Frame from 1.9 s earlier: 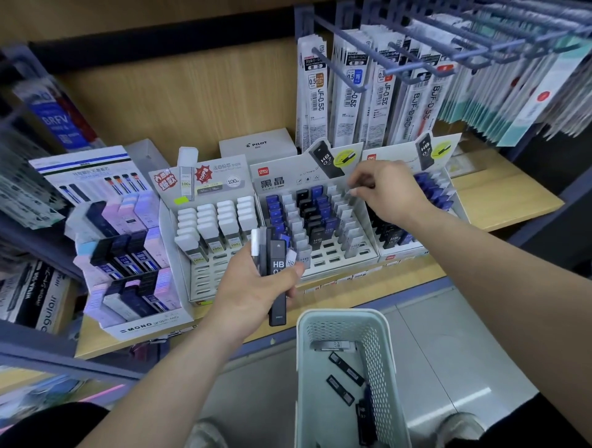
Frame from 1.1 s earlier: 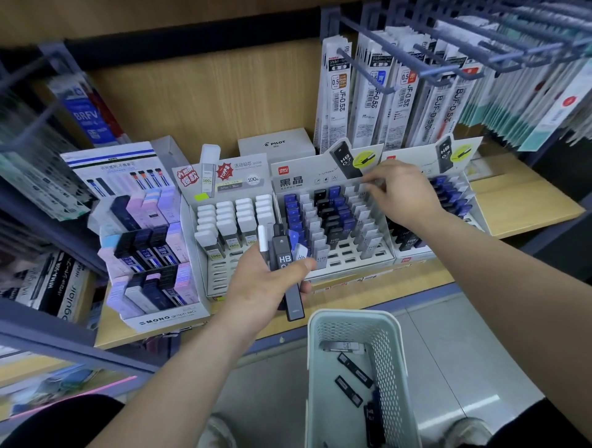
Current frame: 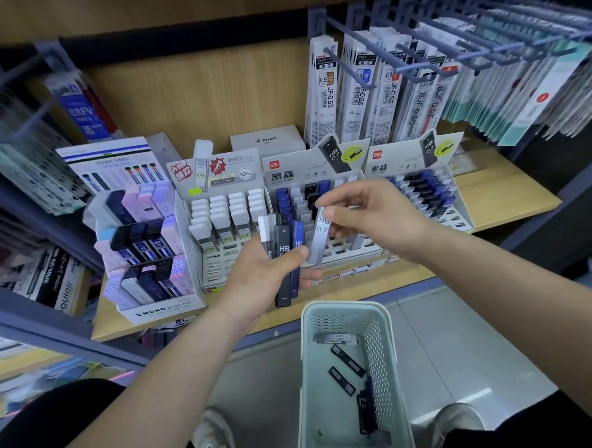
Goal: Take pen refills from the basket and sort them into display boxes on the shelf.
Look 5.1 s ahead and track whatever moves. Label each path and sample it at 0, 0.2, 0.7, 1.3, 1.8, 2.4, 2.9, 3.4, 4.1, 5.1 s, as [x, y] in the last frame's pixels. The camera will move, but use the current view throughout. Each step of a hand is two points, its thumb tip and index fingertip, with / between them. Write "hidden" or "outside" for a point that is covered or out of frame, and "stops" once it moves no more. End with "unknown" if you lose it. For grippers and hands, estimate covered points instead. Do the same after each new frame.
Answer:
clear HB lead case: [319, 236] [337, 207] [478, 181] [462, 196] [455, 195] hidden hidden hidden hidden hidden
blue HB lead case: [297, 249] [303, 249] [383, 243] [413, 240] [402, 241] [404, 248] [408, 246] [385, 239] [344, 220] hidden
black HB lead case: [282, 263] [289, 263] [366, 254] [398, 251] [386, 253] [386, 259] [365, 270] [315, 282] [269, 283] [345, 256]
white-capped lead case: [265, 236] [273, 235] [354, 229] [385, 225] [374, 226] [373, 229] [353, 239] [309, 255] [259, 257] [322, 244]
left hand: [306, 249]/[305, 241] [312, 250]/[312, 244] [390, 249]/[388, 251] [422, 242]/[419, 243] [411, 245]/[402, 237] [415, 251]/[408, 243] [394, 257]/[397, 252] [337, 277]/[330, 275] [291, 273]/[285, 272] [356, 262]/[352, 250]
right hand: [327, 213]/[318, 207] [352, 188]/[348, 179] [494, 165]/[495, 162] [473, 190]/[466, 189] [459, 190]/[454, 191] [430, 228]/[419, 231] [425, 220]/[422, 212] [391, 224]/[392, 210] [344, 223]/[341, 218] [350, 240]/[346, 234]

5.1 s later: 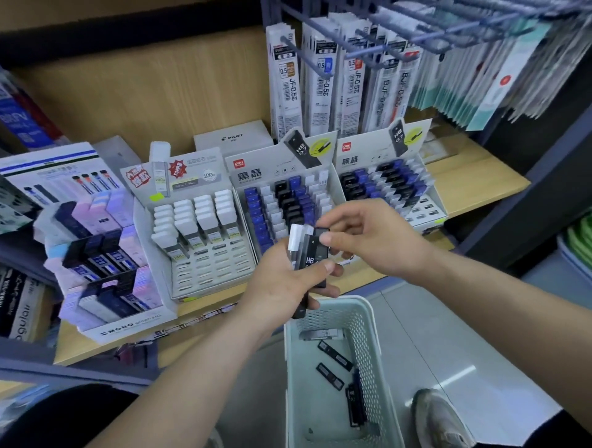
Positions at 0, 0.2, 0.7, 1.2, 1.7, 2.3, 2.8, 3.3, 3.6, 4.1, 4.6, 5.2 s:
black HB lead case: [318, 254] [375, 220] [451, 202] [445, 205] [440, 200] [462, 204] [452, 203] [443, 205] stops
black HB lead case: [303, 272] [329, 270] [362, 266] [357, 264] [348, 267] [353, 267] [355, 267] [351, 265] [350, 266] [352, 260] [370, 246] [345, 212]
clear HB lead case: [302, 242] [326, 241] [359, 241] [352, 239] [344, 241] [350, 242] [353, 242] [349, 240] [347, 241] [347, 236] [348, 242] [306, 255]
white-capped lead case: [294, 244] [316, 240] [349, 241] [342, 238] [333, 242] [340, 242] [342, 243] [337, 241] [337, 241] [334, 237] [335, 239] [295, 254]
left hand: [329, 260]/[326, 248] [354, 255]/[344, 252] [380, 264]/[371, 257] [366, 257]/[368, 250] [360, 257]/[359, 250] [365, 258]/[365, 250] [366, 259]/[367, 249] [362, 256]/[362, 248] [361, 256]/[361, 248] [362, 249]/[361, 242] [362, 248]/[368, 245] [317, 267]/[321, 267]
right hand: [322, 238]/[318, 231] [384, 202]/[384, 196] [467, 195]/[465, 190] [460, 199]/[453, 197] [453, 191]/[442, 188] [464, 181]/[460, 181] [468, 201]/[457, 191] [463, 198]/[445, 194] [457, 191]/[448, 186] [407, 196]/[399, 202] [383, 215]/[382, 213] [361, 193]/[367, 186]

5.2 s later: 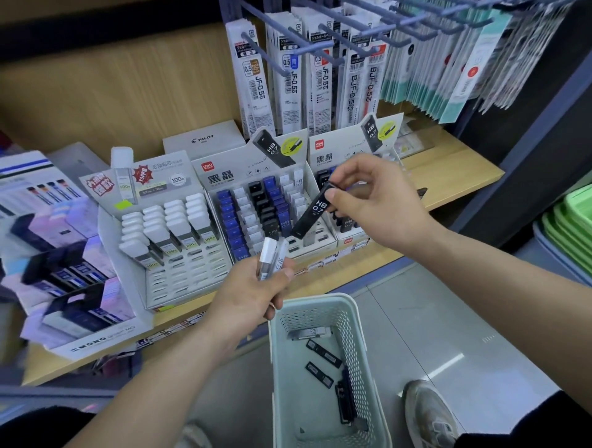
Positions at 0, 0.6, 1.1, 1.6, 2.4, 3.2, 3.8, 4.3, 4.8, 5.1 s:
black HB lead case: [313, 212] [285, 223] hidden hidden hidden hidden hidden hidden hidden hidden
clear HB lead case: [278, 258] [219, 280] [235, 276] [268, 234] [312, 179] [306, 184] [305, 178] hidden hidden hidden
white-capped lead case: [266, 258] [207, 276] [221, 268] [234, 265] [238, 261] [241, 261] [238, 265] [221, 274] [173, 264] [169, 240]
left hand: [289, 269]/[294, 269] [225, 283]/[227, 277] [242, 273]/[245, 265] [255, 268]/[256, 263] [246, 260]/[252, 252] [249, 264]/[253, 256] [242, 266]/[252, 261] [227, 274]/[238, 265] [182, 291]/[173, 278] [185, 316]/[169, 282]
right hand: [328, 193]/[333, 185] [284, 224]/[280, 220] [259, 223]/[252, 222] [280, 206]/[281, 201] [322, 165]/[319, 161] [313, 172]/[307, 170] [307, 173]/[299, 166] [205, 239]/[232, 247] [181, 248]/[172, 230] [175, 230]/[163, 220]

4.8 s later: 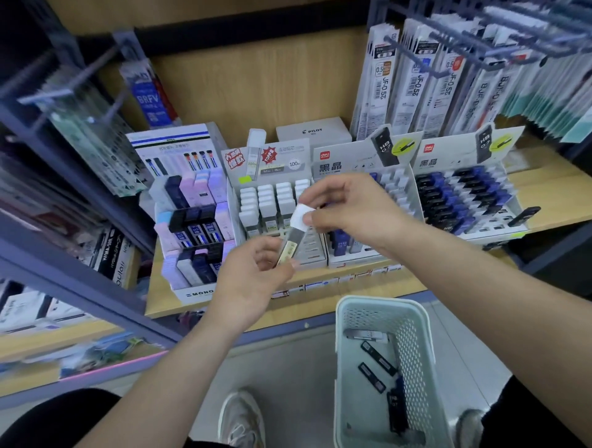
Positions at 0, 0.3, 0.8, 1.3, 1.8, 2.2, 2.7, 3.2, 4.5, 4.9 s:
white-capped lead case: [294, 236] [285, 215] [268, 227] [268, 221] [267, 223] [267, 223] hidden hidden hidden hidden
pale green plastic basket: [386, 372] [386, 372] [386, 372] [386, 372] [386, 372] [385, 376] [366, 382] [363, 376] stops
pair of black lead cases: [376, 368] [376, 368] [376, 368] [376, 368] [376, 368] [376, 368] [376, 368] [384, 372] [374, 341] [372, 344]
left hand: [295, 262]/[288, 249] [287, 285]/[272, 253] [287, 294]/[275, 260] [294, 298]/[276, 261] [313, 308]/[304, 281] [364, 369]/[357, 343] [378, 366]/[387, 343] [378, 382]/[376, 361] [367, 342]/[362, 324] [366, 354]/[359, 328]
right hand: [306, 222]/[302, 205] [293, 207]/[285, 197] [275, 220]/[261, 216] [277, 223]/[257, 201] [310, 240]/[298, 227] [433, 327]/[430, 318] [432, 382]/[425, 388] [432, 366]/[429, 377] [425, 364]/[424, 378] [422, 363]/[420, 377]

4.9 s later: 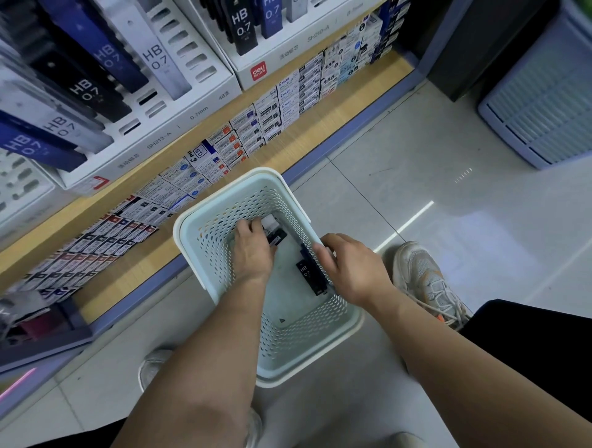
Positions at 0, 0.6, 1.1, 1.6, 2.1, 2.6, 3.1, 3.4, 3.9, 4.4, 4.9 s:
pale green plastic basket: [270, 277] [269, 279] [269, 279] [273, 278] [271, 279] [272, 277] [284, 269] stops
clear HB lead case: hidden hidden hidden hidden hidden [279, 255] [211, 272] outside [65, 216] [170, 148] outside
white-capped lead case: [269, 224] [273, 232] [274, 230] [280, 227] [267, 234] [269, 248] [192, 257] outside hidden hidden hidden
pair of black lead cases: [276, 236] [277, 243] [269, 233] [274, 228] [260, 236] [269, 264] [177, 298] outside outside [13, 271] outside
left hand: [274, 249]/[257, 226] [281, 255]/[263, 238] [283, 236]/[274, 240] [293, 232]/[289, 239] [278, 243]/[274, 245] [286, 255]/[284, 252] [222, 274]/[221, 258] outside [54, 274]/[23, 260] [88, 234]/[79, 228] outside
right hand: [316, 243]/[322, 255] [313, 245]/[321, 259] [313, 246]/[323, 262] [313, 246]/[324, 262] [313, 246]/[327, 264] [314, 246]/[327, 264] [198, 234]/[210, 241] outside [68, 200]/[48, 119] [163, 70]/[145, 29] outside

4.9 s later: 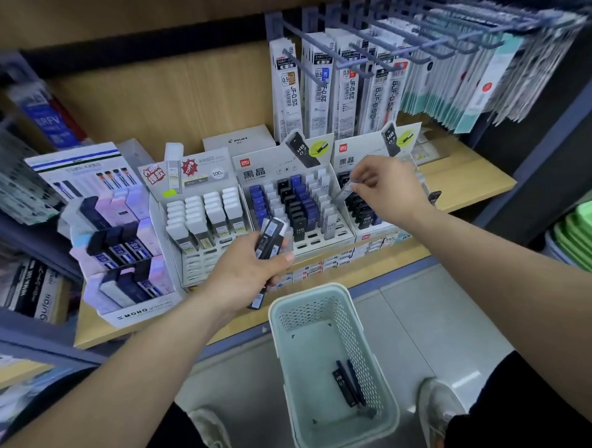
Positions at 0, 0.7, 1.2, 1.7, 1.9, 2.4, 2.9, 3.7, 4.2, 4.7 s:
clear HB lead case: [344, 193] [334, 190] [334, 187] [326, 184] hidden hidden hidden hidden hidden hidden
white-capped lead case: hidden [287, 222] [283, 225] [283, 221] [279, 217] [311, 220] [325, 215] [224, 221] [217, 229] [212, 224]
pair of black lead cases: [265, 256] [272, 247] [268, 249] [269, 246] [267, 245] [294, 244] [285, 243] [175, 281] [149, 283] [144, 275]
left hand: [292, 252]/[290, 246] [296, 243]/[294, 238] [293, 246]/[291, 239] [294, 243]/[293, 236] [290, 236]/[291, 231] [318, 231]/[323, 228] [306, 226]/[309, 228] [198, 271]/[199, 274] [170, 269]/[174, 270] [165, 262]/[169, 263]
right hand: [355, 185]/[354, 182] [342, 180]/[337, 179] [339, 179]/[334, 177] [335, 178]/[325, 175] [330, 170]/[324, 163] [317, 206]/[317, 209] [335, 190]/[331, 187] [227, 214]/[229, 212] [216, 225]/[216, 221] [205, 228]/[201, 214]

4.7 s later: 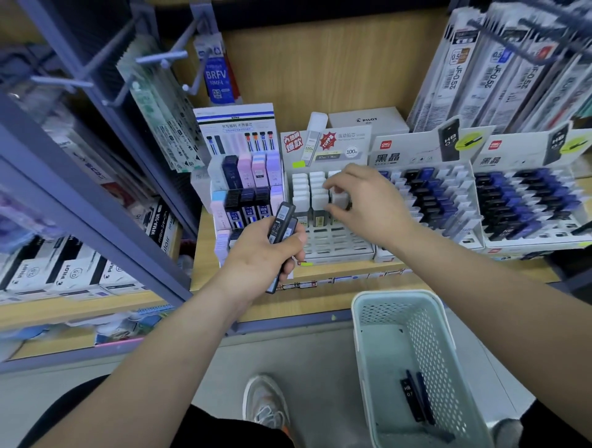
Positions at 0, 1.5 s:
white-capped lead case: [338, 203] [321, 207]
right hand: [329, 206]/[328, 191] [330, 192]/[322, 185]

